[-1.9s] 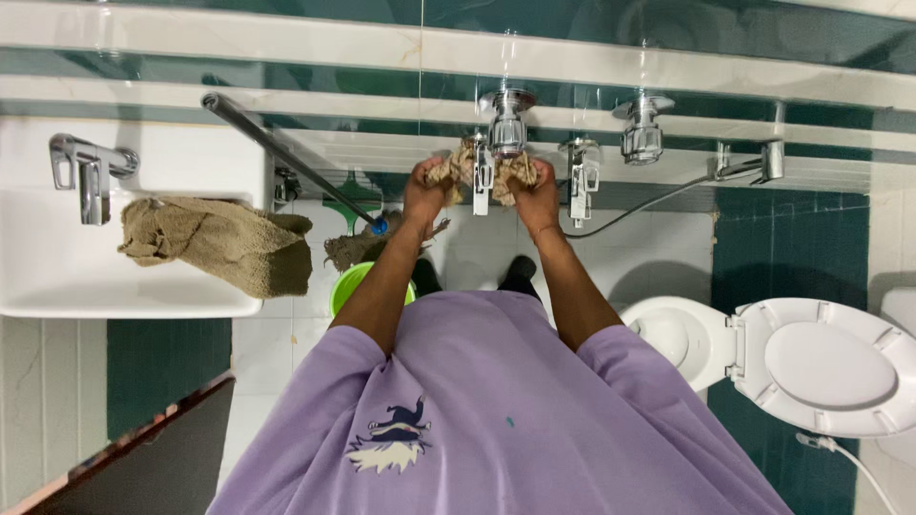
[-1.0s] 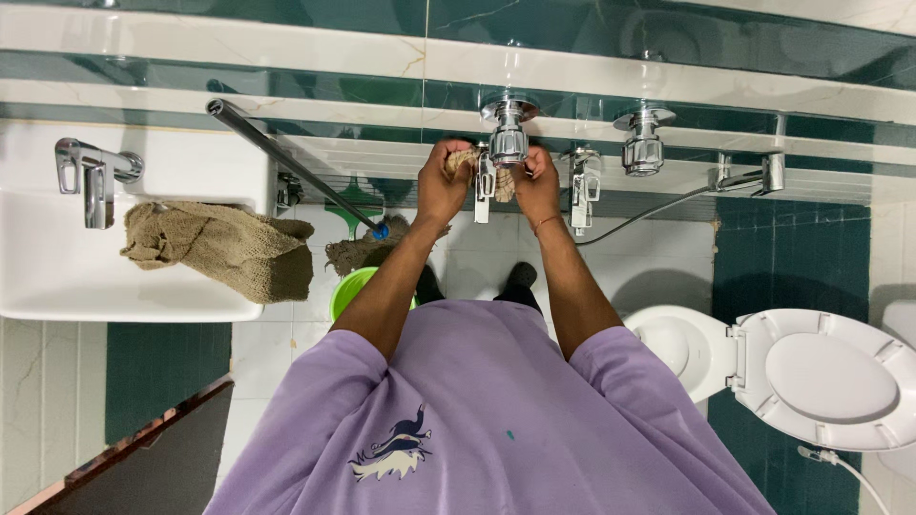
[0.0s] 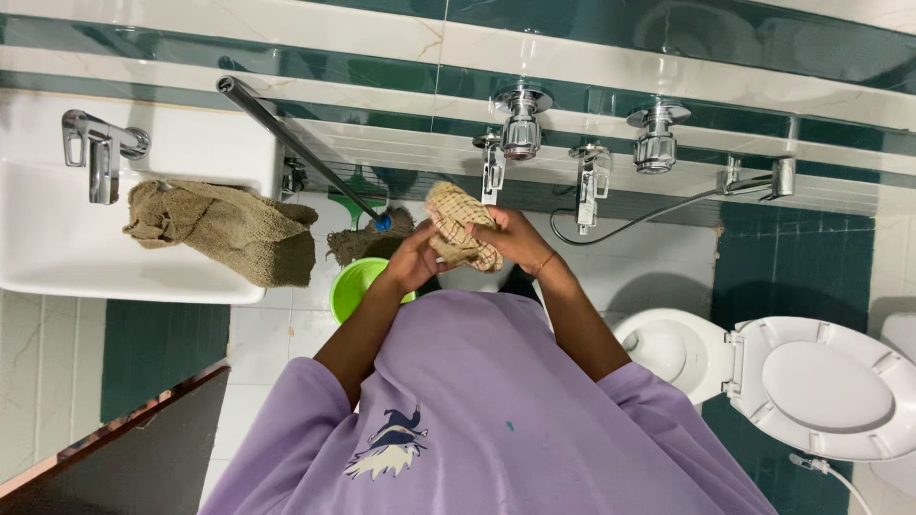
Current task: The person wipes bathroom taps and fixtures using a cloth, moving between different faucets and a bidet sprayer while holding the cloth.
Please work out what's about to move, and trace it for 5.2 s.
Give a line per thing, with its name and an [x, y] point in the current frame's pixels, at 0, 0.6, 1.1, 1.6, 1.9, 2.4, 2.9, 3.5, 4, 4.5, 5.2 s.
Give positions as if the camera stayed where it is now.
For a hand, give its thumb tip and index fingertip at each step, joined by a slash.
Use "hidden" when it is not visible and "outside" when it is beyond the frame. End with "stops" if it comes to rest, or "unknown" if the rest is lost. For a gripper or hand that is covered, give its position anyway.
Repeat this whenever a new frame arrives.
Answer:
beige checked cloth: [461, 226] [485, 164] [489, 168] [498, 165] [509, 158] [482, 148] [494, 154] [481, 145] [476, 150] [436, 202] [498, 180]
left hand: [436, 231]/[441, 216] [456, 162]/[448, 155] [466, 162]/[475, 141] [467, 150]/[465, 134] [468, 152]/[469, 131] [453, 160]/[457, 144] [469, 149]/[472, 134] [452, 160]/[459, 136] [424, 190]/[427, 165] [398, 198]/[402, 198] [467, 169]/[471, 154]
right hand: [471, 228]/[467, 221] [527, 151]/[528, 140] [511, 165]/[527, 143] [523, 173]/[519, 163] [542, 139]/[537, 150] [518, 153]/[526, 149] [505, 168]/[508, 170] [526, 155]/[532, 150] [508, 177]/[513, 158] [466, 222]/[461, 208] [506, 177]/[512, 164]

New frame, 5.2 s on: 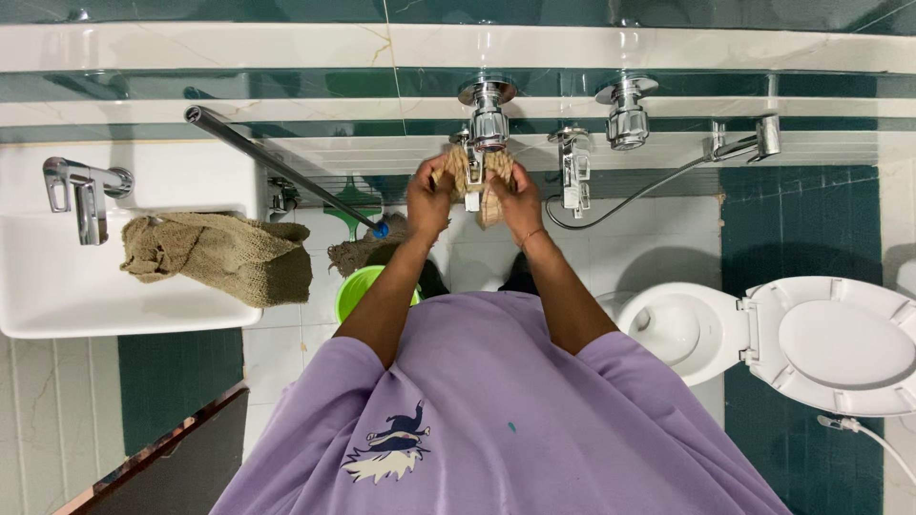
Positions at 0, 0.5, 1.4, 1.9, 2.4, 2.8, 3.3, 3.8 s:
beige checked cloth: [482, 179] [467, 183] [561, 217] [585, 172] [589, 189] [568, 237] [602, 152] [590, 189]
left hand: [451, 172]/[452, 156] [441, 169]/[442, 153] [503, 212]/[508, 196] [581, 173]/[561, 144] [570, 208]/[560, 180] [533, 237]/[532, 221] [576, 138]/[565, 115] [577, 180]/[573, 183]
right hand: [490, 175]/[494, 162] [478, 167]/[484, 162] [610, 231]/[596, 217] [592, 168]/[600, 156] [593, 199]/[600, 181] [604, 245]/[610, 226] [636, 147]/[644, 116] [615, 184]/[610, 173]

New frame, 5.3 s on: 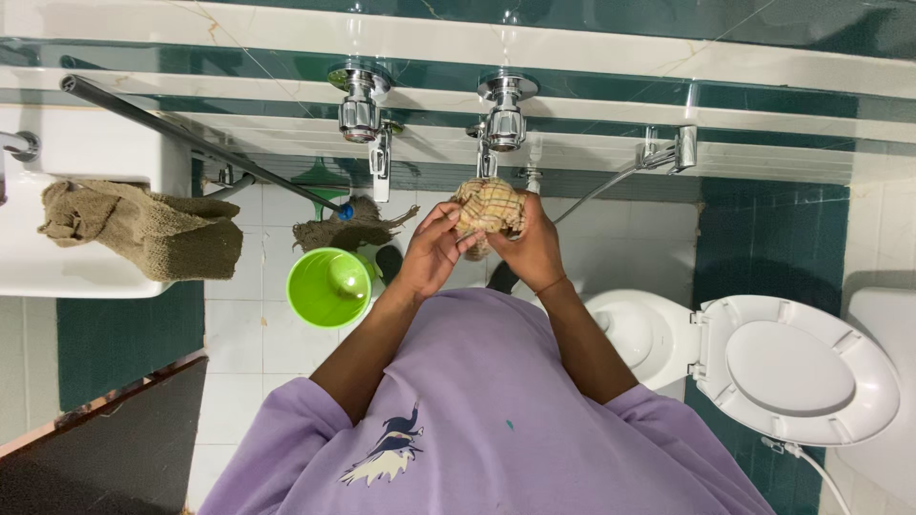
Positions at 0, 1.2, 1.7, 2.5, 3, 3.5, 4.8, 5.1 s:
beige checked cloth: [488, 209] [474, 180] [460, 221] [469, 150] [479, 148] [480, 183] [488, 205] [487, 201]
left hand: [453, 218]/[460, 207] [446, 200]/[441, 189] [445, 218]/[433, 209] [454, 128]/[451, 117] [462, 141]/[467, 130] [465, 185]/[474, 172] [462, 188]/[457, 159] [476, 204]/[474, 173]
right hand: [486, 234]/[511, 194] [496, 201]/[495, 172] [487, 229]/[481, 230] [515, 140]/[520, 131] [513, 127]/[513, 114] [493, 183]/[493, 173] [522, 194]/[519, 177] [498, 202]/[499, 184]

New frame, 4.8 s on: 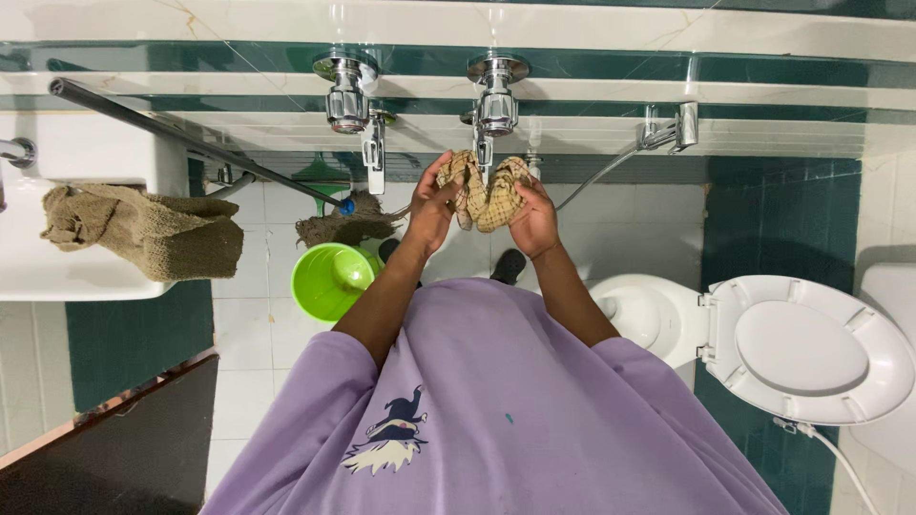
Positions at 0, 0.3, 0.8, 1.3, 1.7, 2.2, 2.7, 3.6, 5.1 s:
beige checked cloth: [485, 197] [484, 194] [486, 152] [478, 127] [471, 122] [498, 146] [487, 132] [463, 158] [470, 178]
left hand: [459, 181]/[451, 152] [473, 197]/[469, 166] [403, 155]/[395, 131] [464, 137]/[447, 117] [461, 131]/[455, 114] [468, 135]/[466, 127] [462, 139]/[457, 136] [440, 207]/[438, 204] [456, 146]/[459, 146]
right hand: [520, 184]/[516, 168] [495, 194]/[496, 175] [571, 166]/[565, 134] [505, 143]/[525, 109] [505, 135]/[511, 129] [517, 147]/[519, 147] [510, 136]/[521, 119] [472, 175]/[467, 167] [500, 139]/[503, 129]

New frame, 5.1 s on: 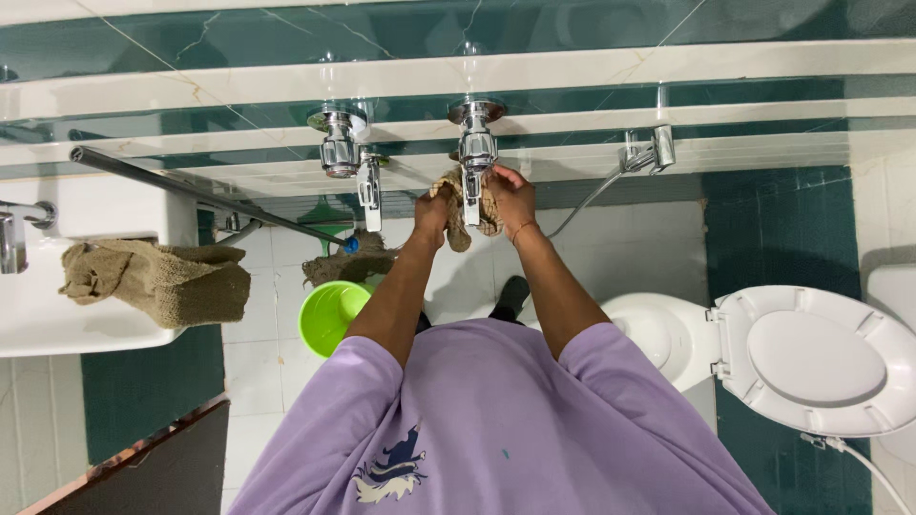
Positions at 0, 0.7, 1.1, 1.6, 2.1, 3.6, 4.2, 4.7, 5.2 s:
beige checked cloth: [464, 207] [482, 265] [528, 289] [525, 291] [574, 319] [642, 147] [640, 181] [642, 175] [638, 168]
left hand: [448, 178]/[451, 177] [471, 254]/[470, 251] [512, 268]/[519, 270] [484, 268]/[506, 260] [527, 333]/[532, 321] [627, 171]/[621, 164] [615, 173]/[619, 161] [637, 156]/[644, 157] [630, 162]/[633, 161]
right hand: [489, 168]/[492, 159] [491, 249]/[492, 235] [541, 285]/[540, 264] [575, 323]/[572, 322] [634, 318]/[634, 296] [661, 152]/[669, 152] [681, 176]/[687, 163] [677, 155]/[666, 144] [669, 162]/[660, 146]

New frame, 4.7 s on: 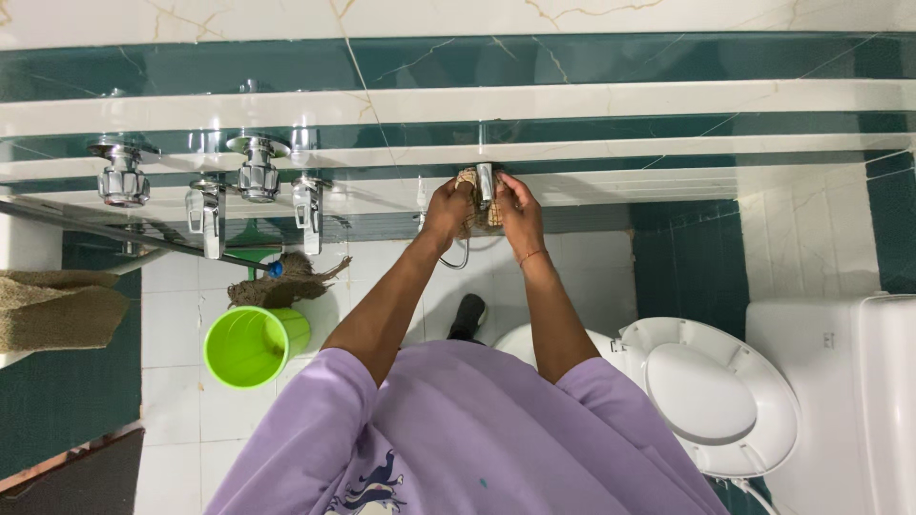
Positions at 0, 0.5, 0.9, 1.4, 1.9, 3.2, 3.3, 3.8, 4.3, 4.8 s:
beige checked cloth: [475, 203] [478, 196] [479, 247] [488, 201] [484, 206] [490, 224] [481, 258] [500, 207] [486, 215] [489, 209]
left hand: [468, 185]/[479, 186] [473, 190]/[480, 189] [463, 229]/[462, 236] [479, 185]/[489, 185] [471, 189]/[480, 196] [464, 231]/[466, 217] [455, 254]/[460, 249] [477, 209]/[485, 203] [468, 217]/[474, 195] [476, 214]/[472, 197]
right hand: [500, 186]/[496, 175] [500, 192]/[495, 177] [502, 233]/[507, 225] [511, 186]/[507, 179] [503, 203]/[503, 193] [514, 222]/[522, 210] [503, 245]/[507, 240] [522, 207]/[526, 197] [512, 207]/[511, 202] [510, 198]/[506, 193]

